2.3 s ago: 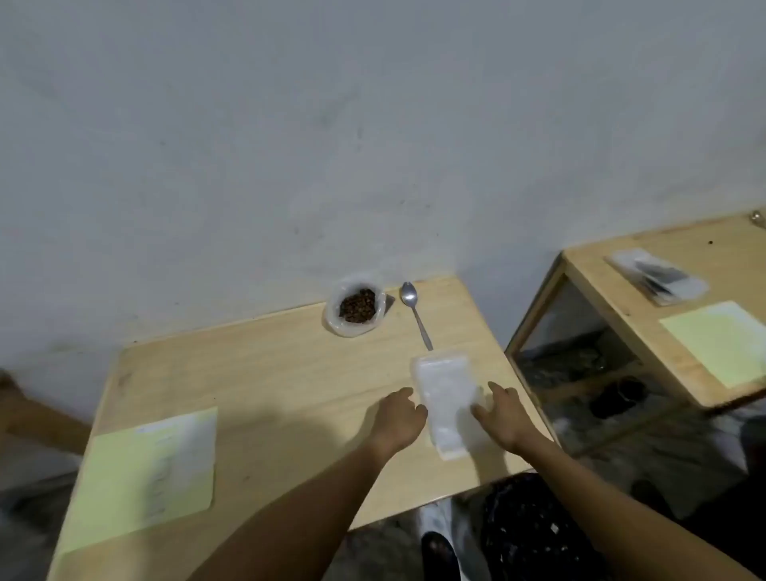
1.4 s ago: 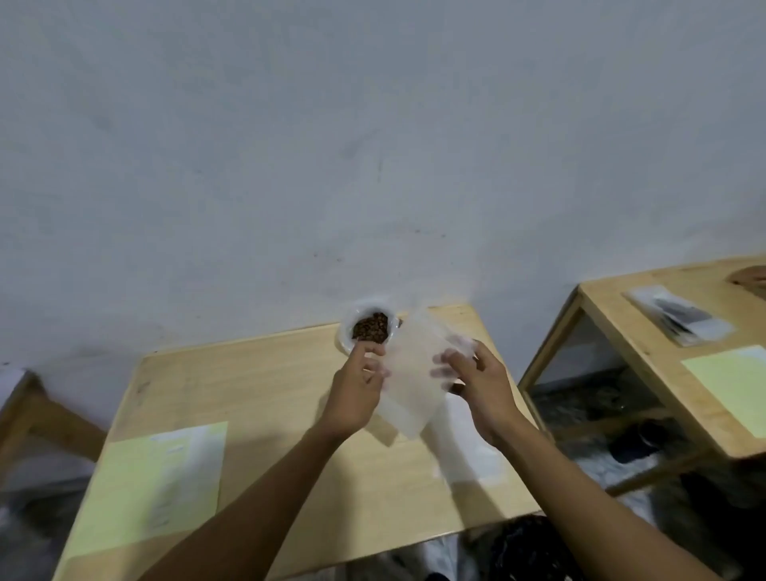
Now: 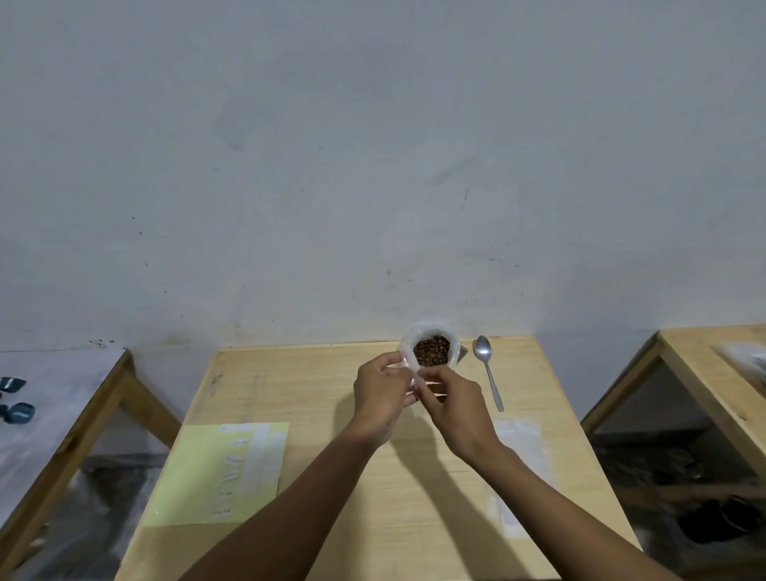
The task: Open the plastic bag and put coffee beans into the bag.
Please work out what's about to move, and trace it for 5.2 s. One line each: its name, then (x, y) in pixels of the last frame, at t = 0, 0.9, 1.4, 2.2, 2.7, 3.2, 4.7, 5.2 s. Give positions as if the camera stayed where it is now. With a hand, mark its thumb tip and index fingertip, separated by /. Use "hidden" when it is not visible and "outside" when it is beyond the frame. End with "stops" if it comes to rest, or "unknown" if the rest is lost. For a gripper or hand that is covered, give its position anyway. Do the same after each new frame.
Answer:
clear plastic zip bag: (405, 395) (422, 399) (386, 405) (383, 376) (378, 379) (374, 374) (384, 370) (380, 360)
metal spoon: (488, 369) (488, 369) (488, 369) (485, 356) (494, 345) (468, 326) (456, 346) (431, 334)
left hand: (410, 375)/(412, 359) (412, 395)/(408, 368) (383, 428)/(376, 369) (397, 375)/(374, 349) (389, 376)/(371, 349) (385, 373)/(367, 346) (396, 379)/(377, 354) (391, 369)/(374, 342)
right hand: (417, 380)/(416, 379) (448, 370)/(448, 380) (411, 399)/(399, 395) (487, 368)/(492, 376) (506, 362)/(500, 360) (488, 312)/(483, 312) (484, 349)/(472, 345) (466, 340)/(451, 335)

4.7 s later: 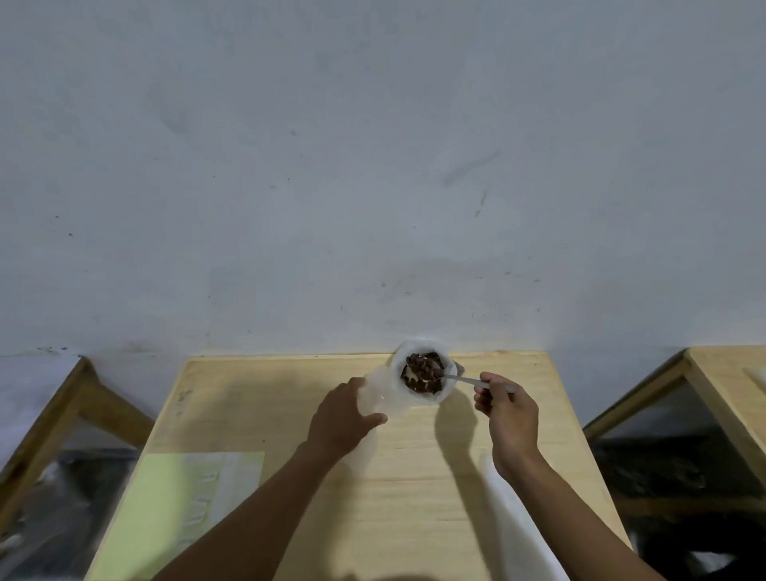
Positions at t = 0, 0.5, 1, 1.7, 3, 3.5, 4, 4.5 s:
clear plastic zip bag: (375, 401) (370, 389) (355, 397) (361, 397) (355, 389) (358, 385) (389, 391) (395, 389)
metal spoon: (461, 380) (432, 367) (451, 366) (450, 383) (447, 370) (433, 388) (452, 402) (452, 402)
left hand: (389, 415)/(367, 381) (383, 402)/(364, 365) (365, 400)/(345, 370) (373, 404)/(352, 372) (365, 392)/(345, 361) (369, 394)/(345, 366) (400, 400)/(383, 364) (372, 369)/(369, 357)
right hand: (494, 385)/(480, 378) (473, 375)/(456, 368) (475, 379)/(466, 367) (483, 390)/(469, 387) (483, 374)/(468, 368) (459, 398)/(452, 395) (405, 377)/(401, 367) (425, 351)/(422, 361)

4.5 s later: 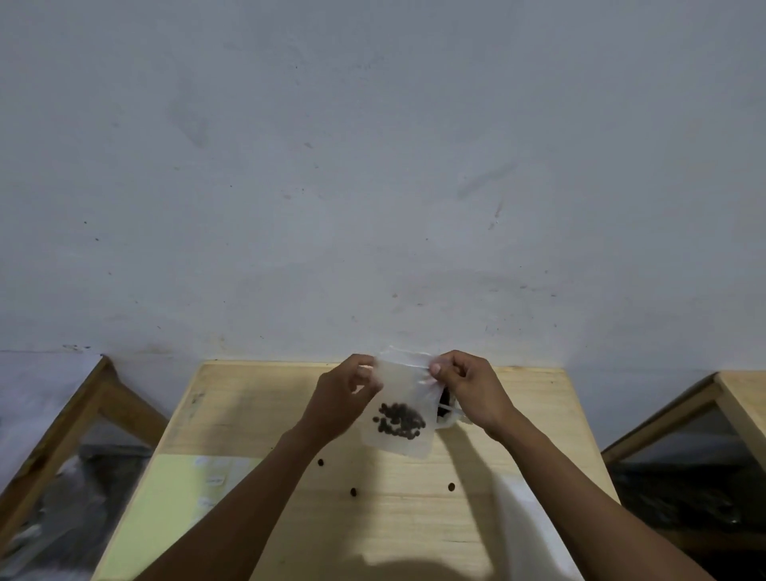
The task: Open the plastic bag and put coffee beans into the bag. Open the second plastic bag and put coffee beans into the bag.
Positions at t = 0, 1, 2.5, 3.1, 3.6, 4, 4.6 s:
clear plastic zip bag: (402, 403) (397, 407) (323, 557) stops
clear plastic zip bag: hidden hidden (550, 552) (542, 552) (475, 457) (396, 400) (393, 406)
left hand: (380, 381)/(378, 368) (374, 374)/(367, 382) (351, 485)/(358, 472) (520, 549)/(504, 524) (443, 422)/(449, 417) (388, 360)/(372, 359) (386, 353)/(385, 362)
right hand: (434, 365)/(431, 374) (418, 375)/(434, 381) (465, 505)/(475, 479) (560, 553)/(579, 527) (511, 438)/(498, 432) (412, 375)/(411, 405) (386, 379)/(380, 382)

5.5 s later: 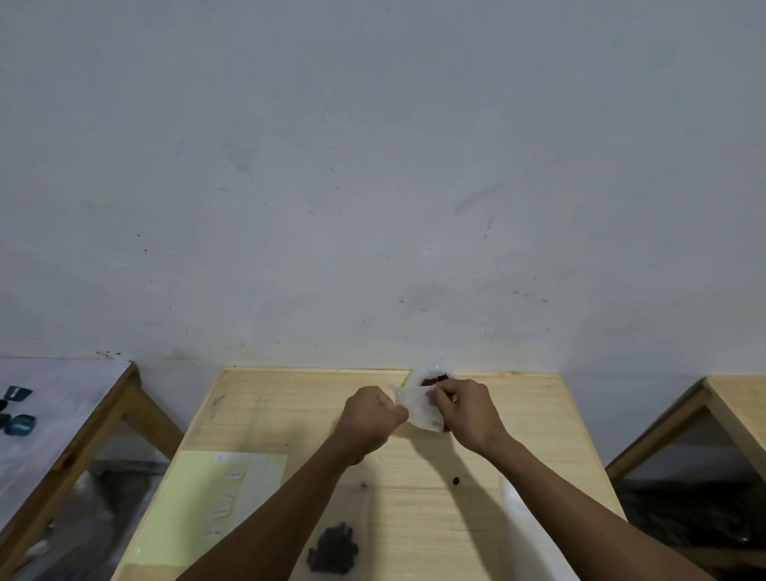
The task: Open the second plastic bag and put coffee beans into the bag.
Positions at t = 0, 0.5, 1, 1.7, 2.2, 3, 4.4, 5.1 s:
clear plastic zip bag: (419, 404) (418, 396) (424, 408) (354, 424) (355, 418) (375, 426) (417, 446) (425, 418)
metal spoon: hidden hidden hidden (449, 405) (462, 376) (462, 403) (458, 384) (467, 404)
left hand: (399, 412)/(392, 414) (412, 401)/(408, 373) (424, 432)/(398, 387) (358, 437)/(330, 402) (360, 433)/(334, 399) (380, 441)/(359, 410) (414, 464)/(404, 428) (415, 442)/(408, 396)
right hand: (438, 388)/(436, 409) (440, 375)/(427, 371) (447, 387)/(438, 398) (470, 413)/(469, 417) (474, 385)/(470, 368) (491, 408)/(482, 402) (475, 392)/(464, 380) (486, 411)/(475, 409)

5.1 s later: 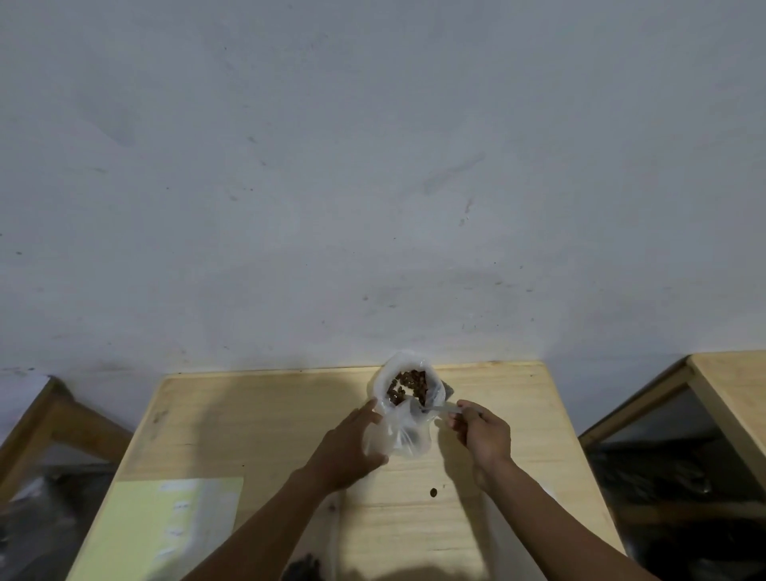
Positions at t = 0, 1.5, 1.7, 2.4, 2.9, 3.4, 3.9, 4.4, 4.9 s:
clear plastic zip bag: (397, 434) (342, 433) (339, 433) (365, 416) (390, 420) (397, 423) (381, 414) (369, 432) (374, 456)
metal spoon: (445, 410) (443, 414) (439, 443) stops
left hand: (387, 458)/(380, 402) (341, 447)/(323, 415) (342, 448)/(322, 415) (369, 438)/(347, 403) (375, 414)/(374, 390) (361, 402)/(363, 398) (347, 379)/(350, 384) (345, 393)/(350, 395) (359, 396)/(351, 411)
right hand: (466, 413)/(454, 411) (486, 414)/(474, 408) (481, 438)/(467, 433) (459, 437)/(450, 444) (418, 392)/(407, 388) (425, 377)/(417, 390) (402, 402)/(398, 381) (402, 384)/(410, 348) (377, 396)/(386, 404)

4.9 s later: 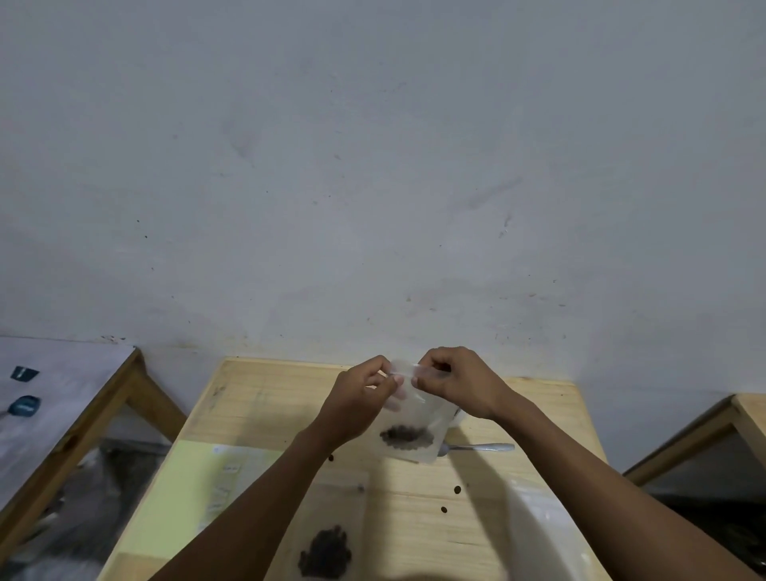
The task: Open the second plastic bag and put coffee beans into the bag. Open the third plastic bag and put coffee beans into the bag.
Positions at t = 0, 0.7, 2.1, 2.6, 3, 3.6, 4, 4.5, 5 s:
clear plastic zip bag: (413, 413) (388, 421) (305, 523) (336, 524) stops
clear plastic zip bag: hidden hidden (541, 555) (541, 555) (546, 560) (468, 452) (422, 412) (428, 411) (417, 434)
left hand: (400, 376)/(391, 388) (365, 372)/(364, 386) (305, 513)/(299, 479) (472, 495)/(469, 480) (528, 541)/(510, 516) (448, 411)/(446, 409) (415, 367)/(409, 375) (424, 373)/(418, 377) (412, 407)/(409, 404)
right hand: (415, 378)/(423, 384) (417, 380)/(429, 387) (350, 540)/(365, 525) (536, 521)/(557, 493) (568, 569)/(586, 547) (512, 427)/(500, 429) (427, 397)/(415, 404) (427, 395)/(422, 401) (441, 407)/(447, 422)

